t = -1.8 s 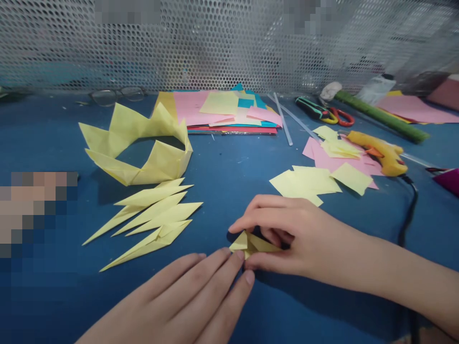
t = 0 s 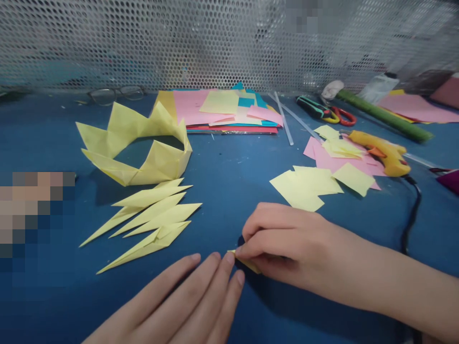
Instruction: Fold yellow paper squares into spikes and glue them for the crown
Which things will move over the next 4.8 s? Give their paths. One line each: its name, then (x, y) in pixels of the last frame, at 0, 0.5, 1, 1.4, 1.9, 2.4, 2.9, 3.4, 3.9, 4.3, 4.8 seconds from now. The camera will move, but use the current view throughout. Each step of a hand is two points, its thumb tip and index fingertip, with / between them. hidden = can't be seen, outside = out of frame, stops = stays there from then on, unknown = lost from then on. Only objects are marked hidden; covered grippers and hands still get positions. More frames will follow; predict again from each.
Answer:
folded yellow paper spike: (248, 262) (250, 261) (247, 262) (249, 263) (248, 261) (248, 263) (248, 261) (254, 261) (257, 260) (262, 259) (253, 255)
left hand: (203, 325)/(236, 288) outside/(228, 263) outside/(228, 258) outside/(226, 271) (200, 305)/(228, 271) (217, 322)/(233, 269) (215, 314)/(236, 269) (212, 304)/(239, 276) (217, 302)/(248, 275) outside/(250, 279) (222, 335)/(260, 293)
right hand: (247, 256)/(240, 262) (251, 248)/(239, 259) (248, 254)/(241, 260) (249, 255)/(240, 261) (247, 253)/(235, 257) (246, 254)/(252, 267) (252, 254)/(251, 263) (257, 258)/(258, 267) (265, 251)/(264, 260) (267, 278)/(273, 267) (255, 246)/(256, 247)

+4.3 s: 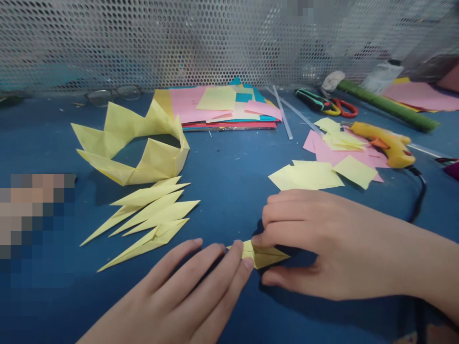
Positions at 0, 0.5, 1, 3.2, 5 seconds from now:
folded yellow paper spike: (260, 254) (249, 250) (228, 271) (232, 225) (231, 228)
left hand: outside/(248, 274) (218, 329)/(257, 288) (206, 298)/(221, 265) (213, 261)/(224, 229) unknown
right hand: (264, 273)/(271, 262) (251, 241)/(253, 243) (238, 296)/(232, 271) (250, 233)/(242, 240) (243, 226)/(241, 230)

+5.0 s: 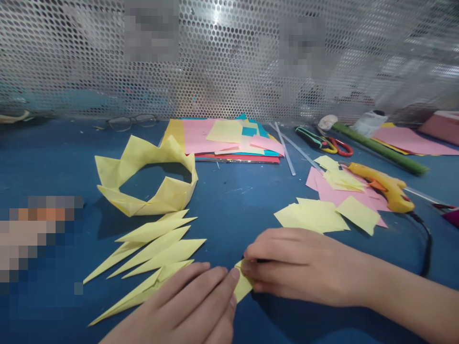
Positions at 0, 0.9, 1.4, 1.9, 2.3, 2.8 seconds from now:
right hand: (256, 283)/(251, 282) (250, 284)/(246, 288) (248, 279)/(248, 287) (245, 297)/(242, 291) (240, 284)/(243, 289) (238, 284)/(246, 290)

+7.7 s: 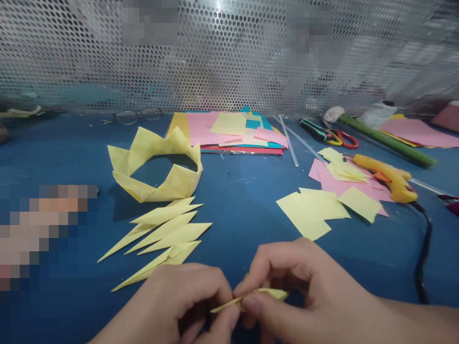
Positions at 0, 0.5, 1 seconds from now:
folded yellow paper spike: (251, 299) (256, 286) (258, 282)
right hand: (240, 310)/(241, 308) (250, 294)/(249, 289) (253, 287)/(245, 290)

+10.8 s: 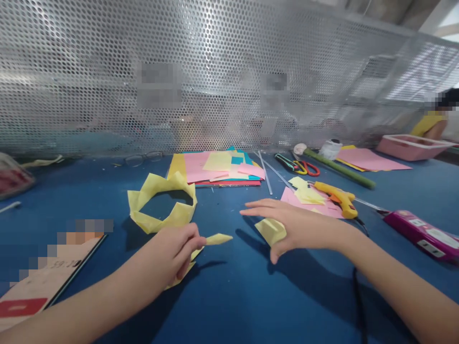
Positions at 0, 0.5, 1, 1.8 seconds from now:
folded yellow paper spike: (212, 241) (212, 225) (221, 221) (233, 242)
left hand: (208, 234)/(192, 258) (202, 239)/(197, 226) (220, 234)/(218, 220) (228, 256)/(224, 239)
right hand: (265, 264)/(241, 213) (275, 256)/(252, 223) (271, 248)/(256, 218) (274, 240)/(265, 217)

